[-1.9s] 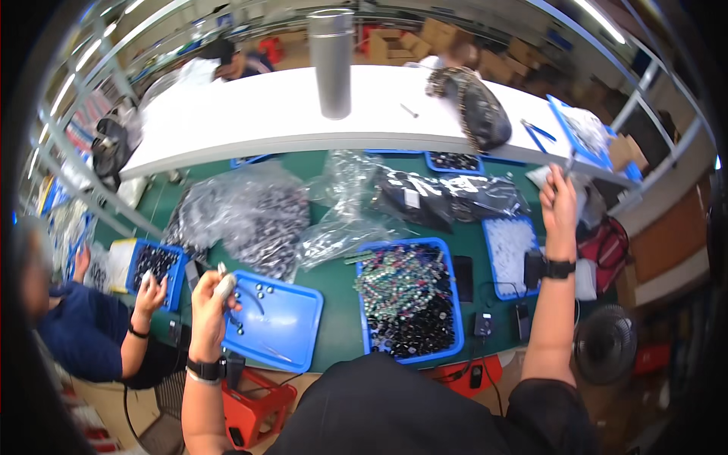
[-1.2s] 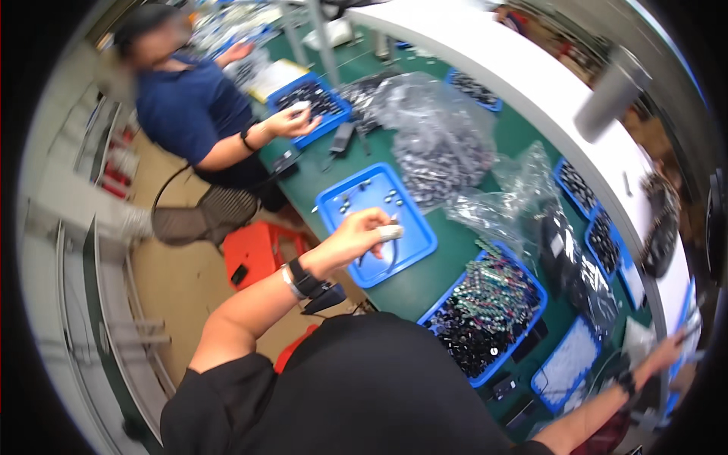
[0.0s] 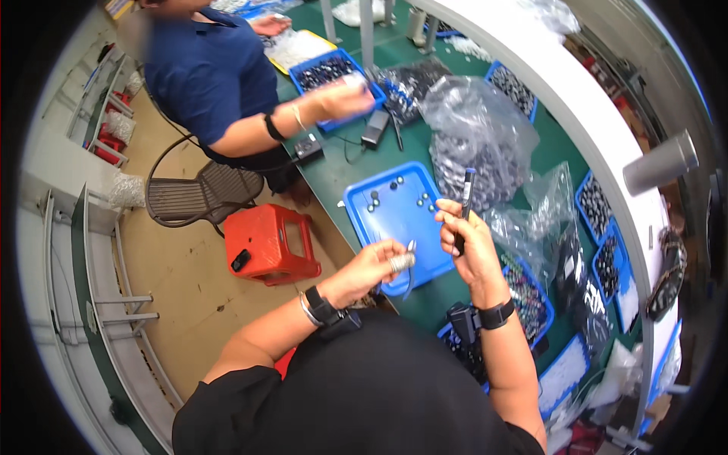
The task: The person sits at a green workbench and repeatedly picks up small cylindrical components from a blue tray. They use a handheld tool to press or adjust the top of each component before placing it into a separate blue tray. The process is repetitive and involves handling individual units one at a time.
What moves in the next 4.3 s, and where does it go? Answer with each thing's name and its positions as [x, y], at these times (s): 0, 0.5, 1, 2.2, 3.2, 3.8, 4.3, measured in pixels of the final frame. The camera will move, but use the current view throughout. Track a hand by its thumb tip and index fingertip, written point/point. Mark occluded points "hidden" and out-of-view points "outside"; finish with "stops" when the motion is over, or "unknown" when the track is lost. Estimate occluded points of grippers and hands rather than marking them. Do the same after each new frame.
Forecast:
blue-handled cutting pliers: [408, 271] [459, 304] [487, 293] [492, 290] [486, 291] [490, 303] [498, 314]
black marker with blue end: [465, 208] [490, 267] [532, 291] [501, 298] [503, 307] [496, 310] [506, 316]
left hand: [411, 258]/[410, 258] [465, 276]/[470, 286] [492, 279]/[491, 281] [484, 262]/[483, 271] [486, 266]/[484, 271] [490, 282]/[488, 286] [492, 288]/[493, 290]
right hand: [450, 217]/[442, 206] [477, 286]/[479, 253] [516, 297]/[515, 292] [482, 317]/[495, 286] [494, 312]/[503, 313] [477, 321]/[502, 301] [501, 329]/[497, 311]

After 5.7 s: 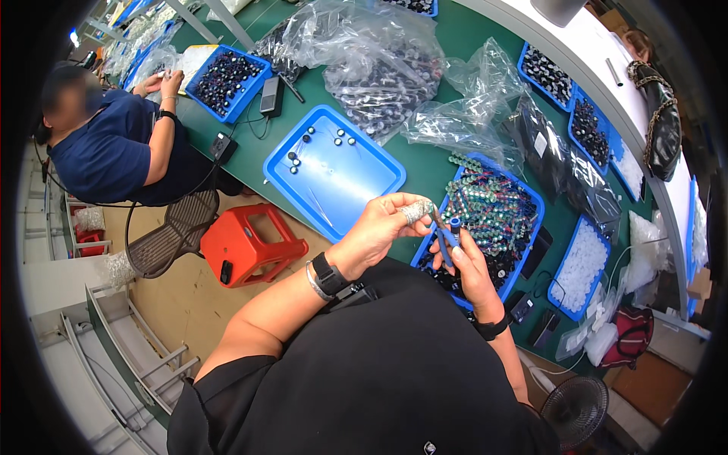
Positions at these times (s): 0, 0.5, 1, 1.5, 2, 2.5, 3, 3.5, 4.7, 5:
blue-handled cutting pliers: [444, 234] [443, 233] [444, 234] [447, 234] [445, 223] [440, 223] [462, 213] [460, 231] [693, 211] [682, 200]
black marker with blue end: [456, 233] [455, 233] [456, 233] [457, 233] [452, 227] [449, 227] hidden hidden [687, 219] [632, 229]
left hand: [419, 206]/[429, 205] [420, 207]/[429, 206] [420, 208]/[431, 206] [422, 209]/[431, 207] [415, 205]/[422, 204] [407, 203]/[415, 201] [436, 224]/[442, 222] [438, 234]/[444, 238] [421, 210]/[430, 205] [423, 211]/[431, 206]
right hand: [455, 248]/[442, 230] [452, 250]/[441, 232] [452, 248]/[441, 234] [450, 249]/[445, 234] [444, 234]/[447, 219] [451, 229]/[435, 228] [463, 225]/[452, 231] [456, 242]/[461, 245] [686, 212]/[688, 217] [680, 201]/[682, 209]

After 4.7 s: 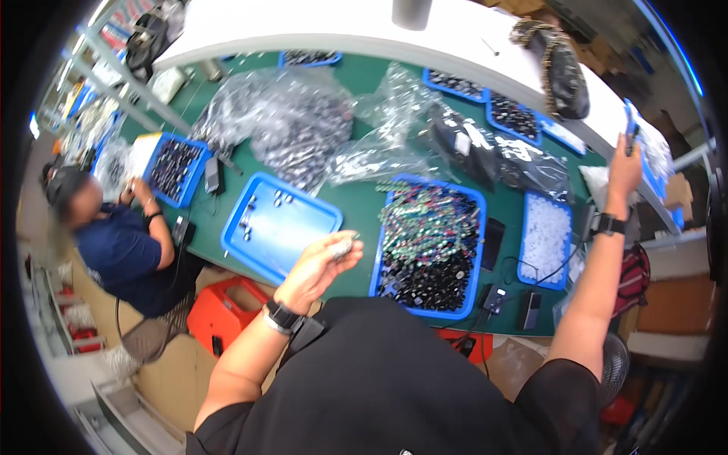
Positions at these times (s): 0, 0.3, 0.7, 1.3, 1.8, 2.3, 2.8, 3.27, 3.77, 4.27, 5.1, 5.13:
blue-handled cutting pliers: [631, 132] [617, 129] [612, 135] stops
black marker with blue end: [629, 143] [567, 182] [439, 248] [447, 277] [438, 281] [440, 274] [438, 273] [430, 267] [424, 264] [412, 276] [485, 255] [484, 252]
small black round button: hidden hidden hidden hidden hidden [411, 267] [409, 266] [406, 267] [401, 265] [360, 267] [258, 201] [258, 201]
left hand: [347, 242]/[356, 235] [351, 242]/[359, 236] [379, 250]/[378, 240] [386, 283]/[392, 273] [394, 281]/[393, 276] [402, 271]/[410, 263] [402, 270]/[408, 261] [400, 277]/[409, 263] [396, 267]/[398, 264] [359, 268]/[362, 266] [350, 253]/[350, 244] [365, 264]/[367, 255]
right hand: [625, 138]/[631, 141] [617, 131]/[623, 138] [423, 245]/[419, 243] [430, 271]/[424, 266] [419, 278]/[416, 274] [419, 273]/[417, 268] [416, 273]/[414, 267] [411, 272]/[412, 265] [405, 270]/[412, 261] [404, 276]/[400, 276] [475, 249]/[476, 252] [474, 246]/[475, 249]

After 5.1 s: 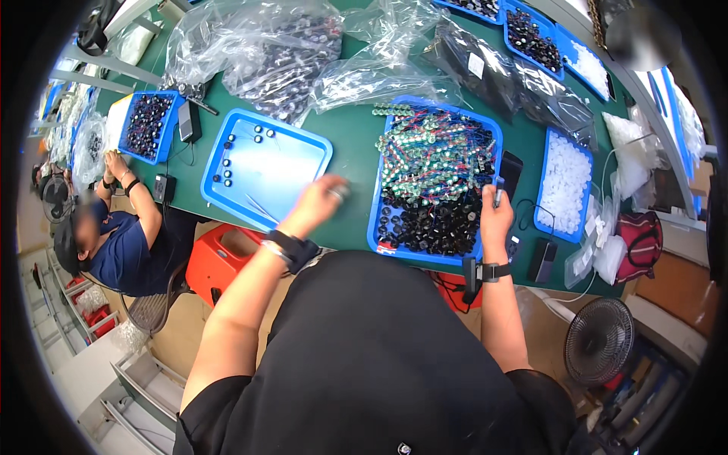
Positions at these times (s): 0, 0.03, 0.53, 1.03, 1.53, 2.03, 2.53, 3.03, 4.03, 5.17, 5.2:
black marker with blue end: [497, 197] [495, 193] [490, 194] [461, 226] [447, 213] [440, 204] [406, 244] [454, 202] [451, 199] [453, 202] [457, 201]
strip of green iridescent studs: hidden hidden [477, 173] [454, 195] [437, 194] [422, 186] [401, 225] [419, 214] [417, 205] [413, 212] [411, 209]
left hand: [339, 193]/[339, 181] [358, 204]/[359, 194] [387, 242]/[394, 235] [392, 199]/[397, 195] [418, 221]/[424, 212] [410, 212]/[417, 211] [391, 228]/[394, 222] [376, 201]/[383, 187] [405, 230]/[408, 232] [387, 201]/[393, 196] [382, 198]/[388, 192]
right hand: [486, 189]/[487, 192] [484, 185]/[486, 188] [477, 190]/[478, 193] [460, 218]/[450, 213] [430, 213]/[430, 204] [424, 208]/[421, 203] [411, 228]/[410, 220] [425, 200]/[418, 202] [423, 193]/[416, 194] [426, 205]/[417, 204] [433, 201]/[424, 200]

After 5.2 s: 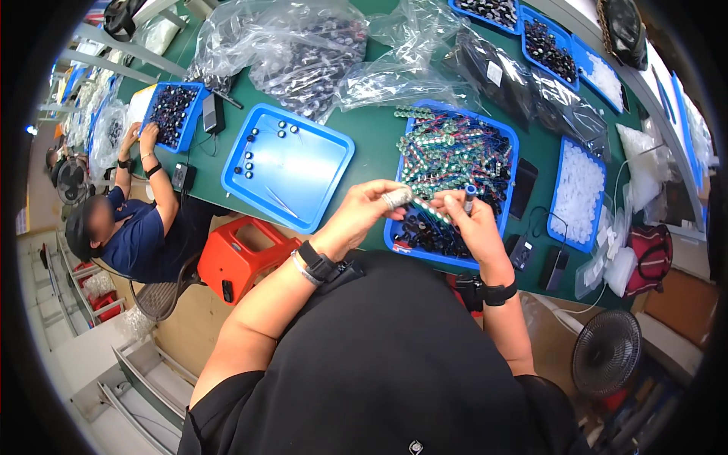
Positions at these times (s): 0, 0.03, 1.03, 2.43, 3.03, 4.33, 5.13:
black marker with blue end: [469, 201] [473, 201] [495, 202] [441, 214] [437, 209] [469, 223] [473, 220]
strip of green iridescent studs: [430, 209] [429, 206] [422, 198] [422, 215] [428, 234] [452, 232] [443, 220]
left hand: [406, 197]/[411, 193] [402, 193]/[407, 189] [396, 187]/[400, 184] [416, 207]/[417, 201] [378, 190]/[379, 190] [408, 214]/[415, 204] [426, 218]/[432, 201]
right hand: [443, 203]/[434, 202] [450, 200]/[441, 199] [480, 203]/[484, 195] [423, 215]/[421, 214] [418, 212]/[414, 210] [450, 221]/[446, 213] [450, 216]/[444, 212]

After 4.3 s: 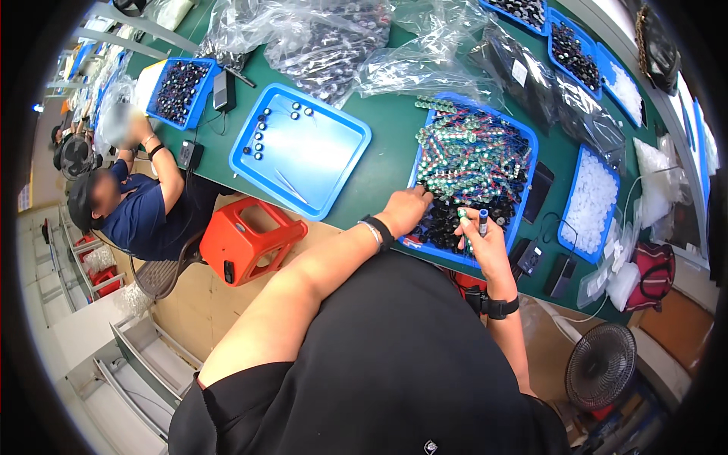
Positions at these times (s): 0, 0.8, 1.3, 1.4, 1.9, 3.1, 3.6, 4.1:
black marker with blue end: [482, 224] [488, 222] [489, 221] [488, 222] [479, 221] [460, 214] [468, 217] [482, 217]
strip of green iridescent studs: [465, 231] [458, 219] [461, 221] [460, 220] [450, 218] [446, 232] [451, 227] [460, 219]
small black round button: hidden [452, 210] [452, 212] [451, 213] [449, 216] [392, 188] [332, 151] [276, 119]
left hand: [420, 208]/[428, 198] [442, 216]/[448, 199] [436, 217]/[444, 201] [436, 217]/[446, 201] [430, 222]/[452, 204] [391, 187]/[391, 183] [321, 145]/[317, 140] [418, 215]/[424, 206]
right hand: [464, 220]/[460, 211] [466, 216]/[459, 210] [465, 216]/[461, 210] [464, 217]/[459, 212] [457, 217]/[453, 215] [442, 214]/[438, 215] [450, 216]/[446, 217] [462, 214]/[457, 206]

